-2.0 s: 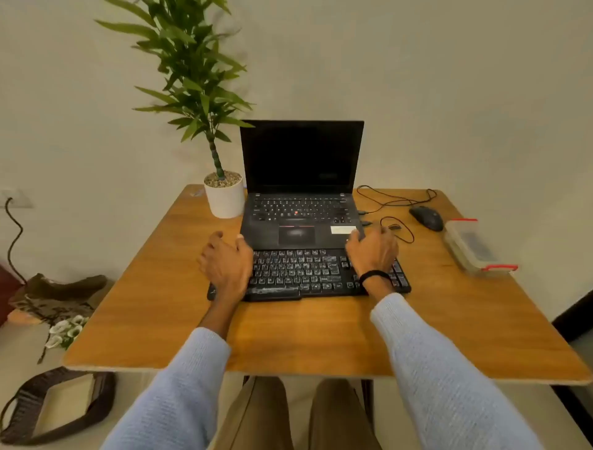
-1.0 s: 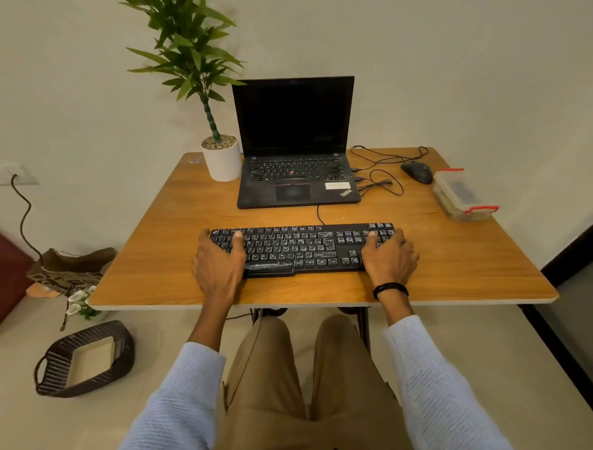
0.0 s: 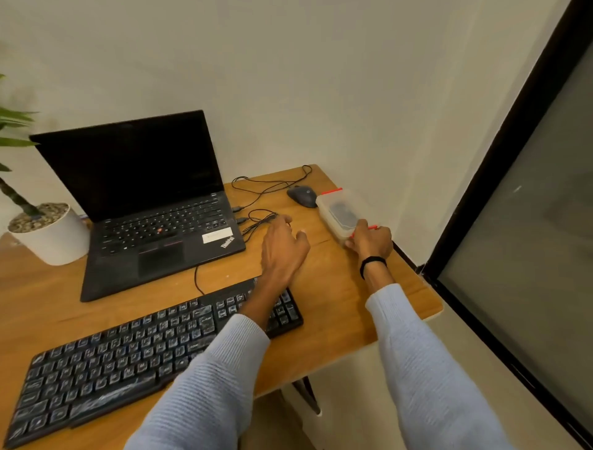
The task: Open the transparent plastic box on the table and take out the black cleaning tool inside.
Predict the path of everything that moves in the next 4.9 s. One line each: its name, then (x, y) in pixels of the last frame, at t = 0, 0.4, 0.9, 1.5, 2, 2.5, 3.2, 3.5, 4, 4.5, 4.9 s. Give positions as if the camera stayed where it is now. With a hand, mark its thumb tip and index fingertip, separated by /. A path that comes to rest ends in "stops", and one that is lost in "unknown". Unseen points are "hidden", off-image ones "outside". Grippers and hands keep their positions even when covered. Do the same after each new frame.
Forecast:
clear plastic box with red latches: (345, 219) (359, 258) (364, 271) (349, 266) (346, 266) (351, 271) (351, 271) (351, 271) (328, 267) (326, 264) (329, 257)
clear plastic lid: (348, 212) (362, 250) (363, 263) (345, 256) (340, 256) (353, 251) (361, 300) (355, 298) stops
black cleaning brush tool: (343, 216) (343, 216) (343, 216) (343, 216) (343, 216) (343, 216) (343, 216) (343, 216) (323, 252) (326, 241) (266, 284)
left hand: (302, 230)/(289, 217) (330, 218)/(319, 217) (340, 226)/(336, 243) (298, 259)/(301, 250) (301, 257)/(307, 272) (309, 254)/(306, 241) (346, 327)/(327, 300) (342, 326)/(325, 305) (312, 280)/(304, 261) (301, 269)/(295, 255) (250, 288)/(258, 281)
right hand: (360, 222)/(364, 230) (378, 266)/(389, 268) (386, 284)/(387, 280) (384, 242)/(380, 246) (375, 234)/(381, 254) (416, 218)/(390, 243) (399, 292)/(394, 275) (390, 277)/(386, 263) (336, 259)/(329, 241) (334, 259)/(331, 241) (251, 306)/(267, 278)

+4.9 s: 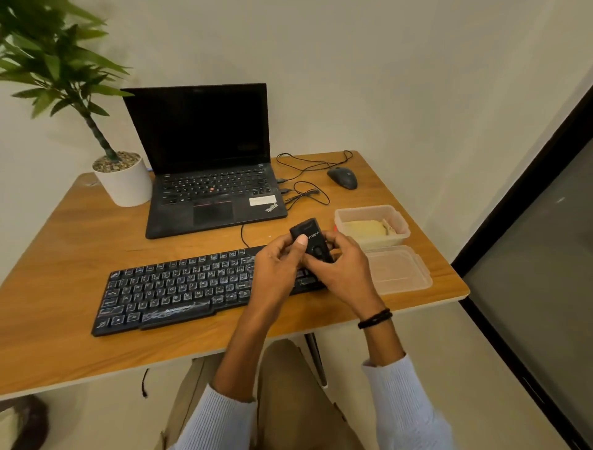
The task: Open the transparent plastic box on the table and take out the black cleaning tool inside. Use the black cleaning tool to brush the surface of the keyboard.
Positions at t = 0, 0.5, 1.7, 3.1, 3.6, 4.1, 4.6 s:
black cleaning brush tool: (311, 241) (255, 256) (223, 257) (211, 275) (210, 270) (189, 263) (155, 254)
left hand: (302, 238)/(308, 235) (254, 243)/(266, 242) (228, 243)/(244, 245) (216, 251)/(233, 254) (220, 253)/(236, 253) (204, 263)/(211, 260) (136, 280)/(93, 265)
right hand: (301, 254)/(315, 235) (272, 264)/(271, 245) (242, 257)/(243, 248) (227, 272)/(227, 258) (227, 257)/(228, 262) (229, 256)/(232, 251) (191, 249)/(210, 232)

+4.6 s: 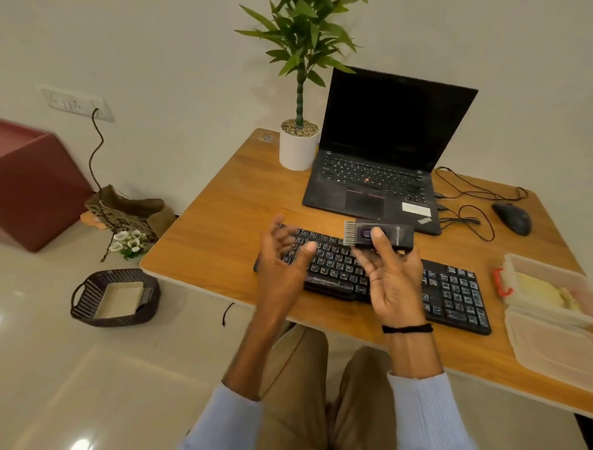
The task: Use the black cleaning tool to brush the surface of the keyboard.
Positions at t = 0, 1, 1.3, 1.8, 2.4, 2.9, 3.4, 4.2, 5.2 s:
black cleaning brush tool: (380, 236) (288, 201) (292, 198) (293, 200) (284, 207) (286, 205) (289, 206) (293, 217) (281, 208)
left hand: (316, 243)/(284, 215) (291, 275)/(248, 212) stops
right hand: (372, 236)/(385, 226) (280, 210)/(292, 182) (281, 207)/(293, 181) (282, 211)/(293, 185) (276, 216)/(287, 190) (278, 215)/(288, 188) (276, 215)/(290, 191) (281, 224)/(293, 204) (272, 217)/(282, 196)

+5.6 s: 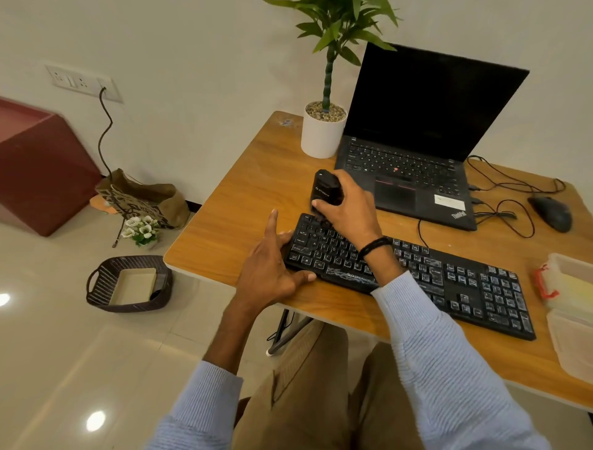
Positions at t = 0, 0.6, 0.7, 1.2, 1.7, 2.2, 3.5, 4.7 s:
black cleaning brush tool: (325, 191) (324, 191) (319, 193) (319, 201) (315, 211) (311, 225) (310, 237) (298, 226)
right hand: (312, 202)/(325, 177) (310, 201)/(323, 177) (308, 200)/(321, 180) (308, 207)/(321, 187) (302, 219)/(315, 196) (301, 232)/(311, 204) (303, 246)/(309, 213) (292, 236)/(296, 211)

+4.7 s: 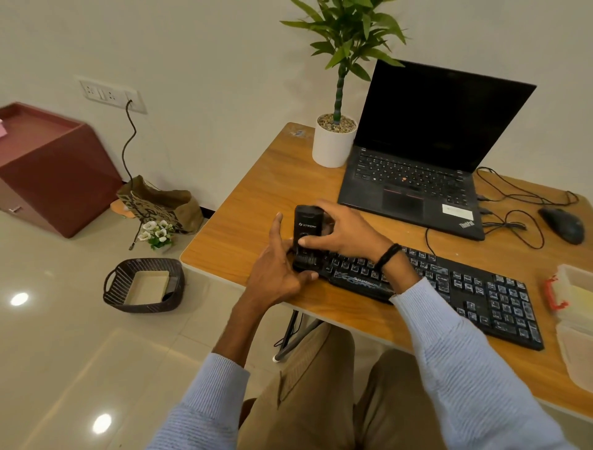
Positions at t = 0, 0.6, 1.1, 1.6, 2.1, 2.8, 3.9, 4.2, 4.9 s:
black cleaning brush tool: (308, 230) (317, 207) (312, 233) (321, 232) (337, 222) (334, 213) (342, 197) (326, 229) (350, 231)
right hand: (302, 238)/(306, 216) (307, 216)/(313, 191) (305, 242)/(308, 216) (312, 241)/(318, 215) (327, 232)/(335, 205) (323, 222)/(332, 199) (329, 210)/(340, 183) (319, 236)/(325, 213) (337, 242)/(348, 214)

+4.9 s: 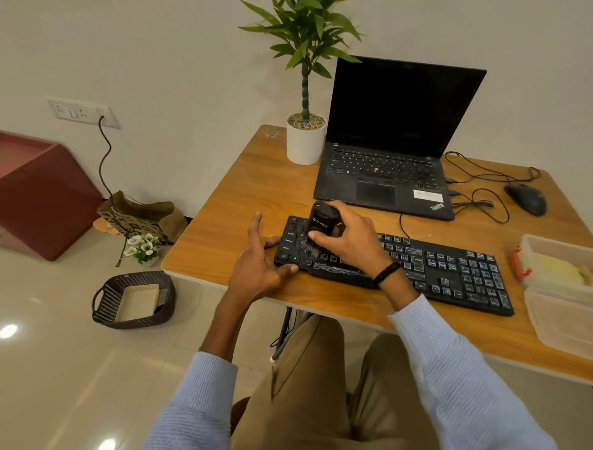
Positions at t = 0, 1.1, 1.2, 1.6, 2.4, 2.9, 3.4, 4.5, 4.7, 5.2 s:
black cleaning brush tool: (322, 223) (349, 206) (342, 207) (327, 215) (327, 222) (341, 205) (340, 201) (316, 203) (355, 203) (330, 233)
left hand: (300, 265)/(259, 211) (310, 278)/(285, 208) (308, 282)/(291, 206) (311, 281)/(291, 209) (315, 280)/(292, 214) (313, 281)/(291, 215) stops
right hand: (311, 234)/(319, 206) (339, 209)/(351, 196) (333, 210)/(344, 197) (320, 222)/(327, 201) (322, 234)/(327, 211) (329, 211)/(343, 191) (337, 214)/(345, 180) (314, 213)/(314, 177) (354, 215)/(356, 176) (321, 245)/(330, 221)

